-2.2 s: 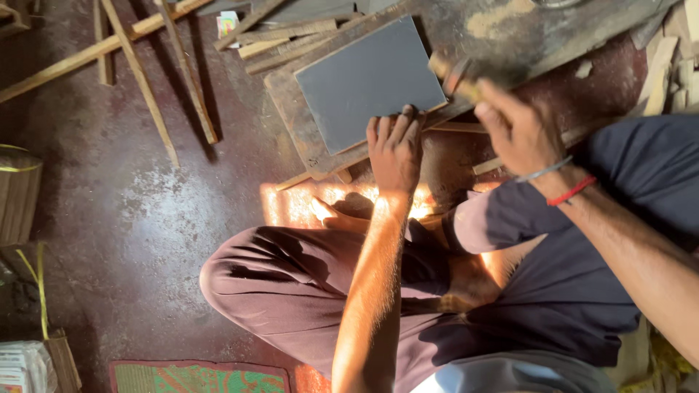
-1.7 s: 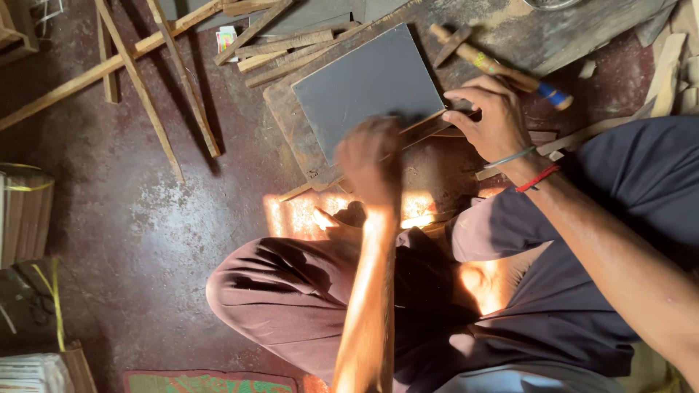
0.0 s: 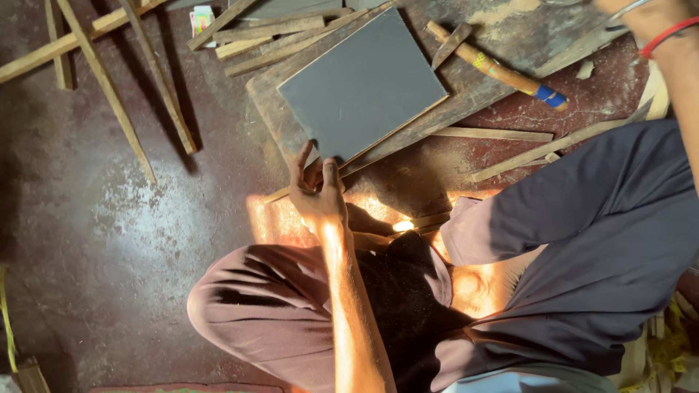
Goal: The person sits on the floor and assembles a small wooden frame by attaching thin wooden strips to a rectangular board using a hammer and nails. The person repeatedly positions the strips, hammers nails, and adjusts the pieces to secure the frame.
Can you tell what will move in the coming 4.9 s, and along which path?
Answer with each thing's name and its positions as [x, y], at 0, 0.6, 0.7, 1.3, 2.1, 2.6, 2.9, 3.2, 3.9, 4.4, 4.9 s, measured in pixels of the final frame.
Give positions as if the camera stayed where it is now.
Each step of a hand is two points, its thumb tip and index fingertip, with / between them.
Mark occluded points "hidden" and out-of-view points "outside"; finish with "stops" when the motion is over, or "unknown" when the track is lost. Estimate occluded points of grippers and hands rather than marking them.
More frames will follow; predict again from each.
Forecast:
left hand: [328, 159]/[306, 141] [328, 158]/[304, 146] [326, 157]/[302, 145] [329, 154]/[303, 138] [329, 154]/[312, 141] [330, 155]/[317, 144] [327, 156]/[317, 147] [325, 159]/[316, 150] [335, 160]/[331, 155] [337, 158]/[336, 159] [343, 154]/[342, 156]

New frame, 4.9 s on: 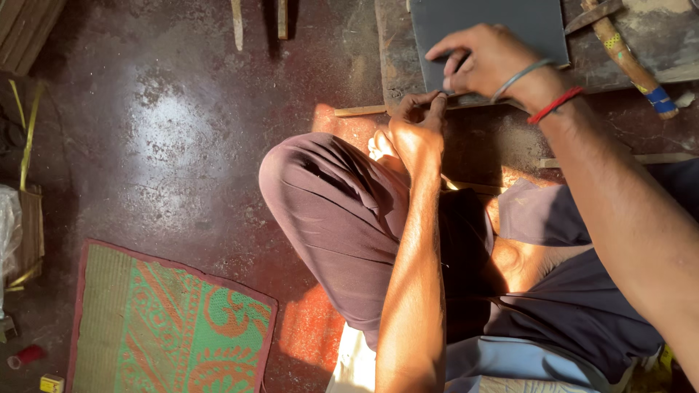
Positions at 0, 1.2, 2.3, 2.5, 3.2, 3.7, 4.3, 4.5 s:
left hand: [441, 96]/[438, 99] [439, 93]/[434, 90] stops
right hand: [449, 87]/[431, 59] [443, 79]/[446, 78] [442, 86]/[444, 85] [441, 86]/[444, 84] [446, 86]/[444, 84] [446, 83]/[446, 79] [440, 86]/[445, 89] [441, 87]/[446, 89]

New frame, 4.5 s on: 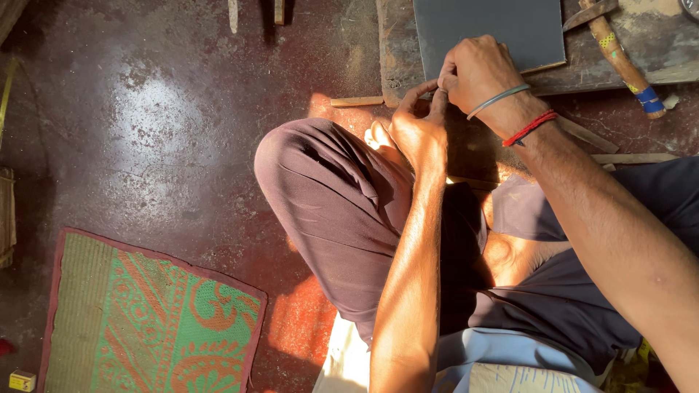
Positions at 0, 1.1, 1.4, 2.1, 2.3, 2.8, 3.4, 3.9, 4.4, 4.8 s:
hammer with taped wooden handle: [615, 52] [615, 52] [606, 45] [503, 82] [490, 90] [501, 88] [498, 91] [514, 94] [510, 94] [492, 98]
small metal nail: hidden hidden [438, 86] [445, 82] [447, 81] [451, 79] [450, 83] [449, 79] hidden hidden
left hand: [442, 89]/[434, 84] [441, 91]/[440, 92] [441, 86]/[438, 86] [445, 88]/[444, 86] [446, 88]/[444, 87] [450, 86]/[448, 85] [452, 84]/[449, 89] [444, 88]/[443, 76] [439, 88]/[433, 82] [440, 90]/[437, 93]
right hand: [442, 80]/[447, 83] [537, 41]/[536, 37] [590, 55]/[604, 24] [490, 89]/[498, 42] [480, 94]/[484, 56] [486, 97]/[493, 61] [485, 97]/[489, 59] [505, 100]/[532, 52] [500, 98]/[502, 77] [481, 96]/[483, 68]

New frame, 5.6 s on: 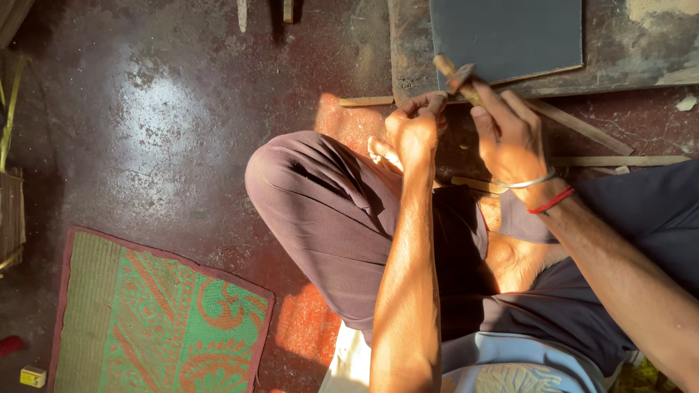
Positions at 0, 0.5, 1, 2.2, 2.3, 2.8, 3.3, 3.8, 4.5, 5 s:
hammer with taped wooden handle: [487, 108] [491, 105] [502, 92] [564, 105] [565, 113] [561, 20] [562, 68] [561, 57] [634, 46] [626, 72]
dark grey rectangular board with wooden frame: [506, 24] [506, 24] [506, 24] [509, 25] [512, 29] [477, 11] [463, 13] [462, 16] [533, 7] [535, 22]
left hand: [440, 98]/[438, 97] [441, 96]/[439, 96] [440, 98]/[438, 96] [434, 59]/[427, 64] [435, 68]/[429, 70] [466, 93]/[468, 97] [478, 85]/[484, 93] [473, 81]/[482, 98] [462, 51]/[459, 62] [459, 93]/[456, 70]
right hand: [477, 108]/[475, 81] [480, 99]/[477, 70] [491, 92]/[490, 64] [547, 104]/[552, 100] [549, 109]/[553, 104] [536, 19]/[538, 26] [555, 64]/[550, 70] [541, 49]/[549, 52] [604, 38]/[612, 45] [616, 60]/[618, 54]

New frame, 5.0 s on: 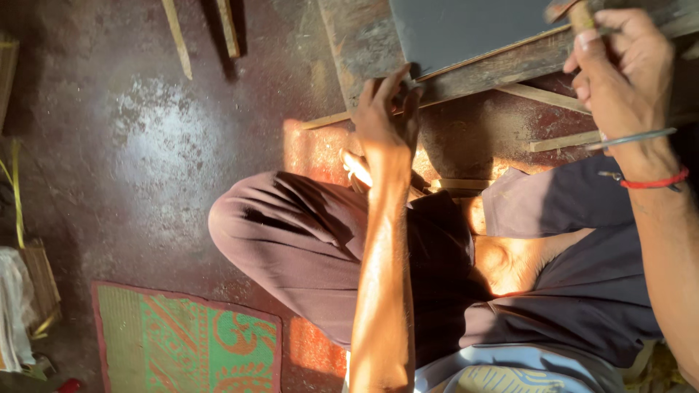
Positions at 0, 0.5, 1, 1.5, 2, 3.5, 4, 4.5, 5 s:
hammer with taped wooden handle: [595, 46] [502, 55] [473, 75] [476, 81] [477, 83] [455, 86] [463, 79] [464, 86] [466, 73]
left hand: [418, 96]/[410, 72] [416, 85]/[413, 71] [420, 72]/[414, 69] [415, 93]/[416, 70] [417, 88]/[417, 70] [415, 95]/[416, 71] [420, 88]/[417, 67] [420, 85]/[416, 67] [420, 82]/[416, 66]
right hand: [581, 34]/[583, 25] [481, 65]/[491, 16] [457, 78]/[445, 40] [457, 81]/[445, 42] [461, 86]/[463, 45] [452, 69]/[436, 80] [455, 64]/[441, 74] [451, 61]/[449, 71] [455, 57]/[451, 65]

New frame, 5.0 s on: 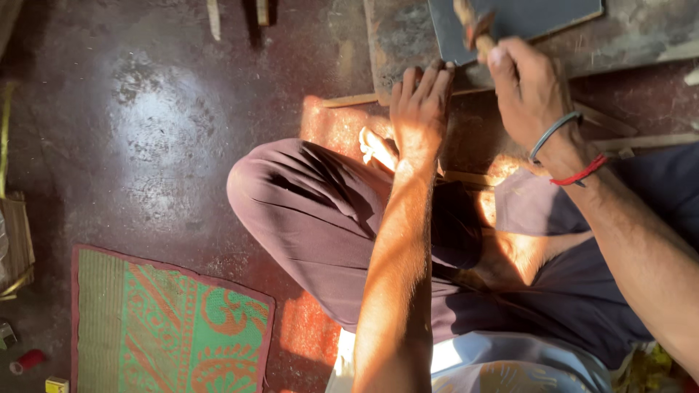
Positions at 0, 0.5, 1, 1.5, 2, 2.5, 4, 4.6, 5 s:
hammer with taped wooden handle: [497, 66] [506, 100] [485, 70] [476, 68] [493, 61] [500, 84] [488, 86] [511, 61] [523, 57]
left hand: [444, 76]/[442, 60] [443, 84]/[444, 63] [442, 89]/[444, 66] [442, 85]/[442, 66] [445, 85]/[445, 65] [443, 86]/[444, 67] [440, 86]/[441, 72] stops
right hand: [490, 48]/[482, 58] [481, 91]/[488, 86] [464, 66]/[476, 53] [457, 66]/[470, 50] [469, 65]/[482, 42] [487, 74]/[485, 67] [475, 73]/[473, 62] [499, 56]/[497, 50] [517, 47]/[512, 28]

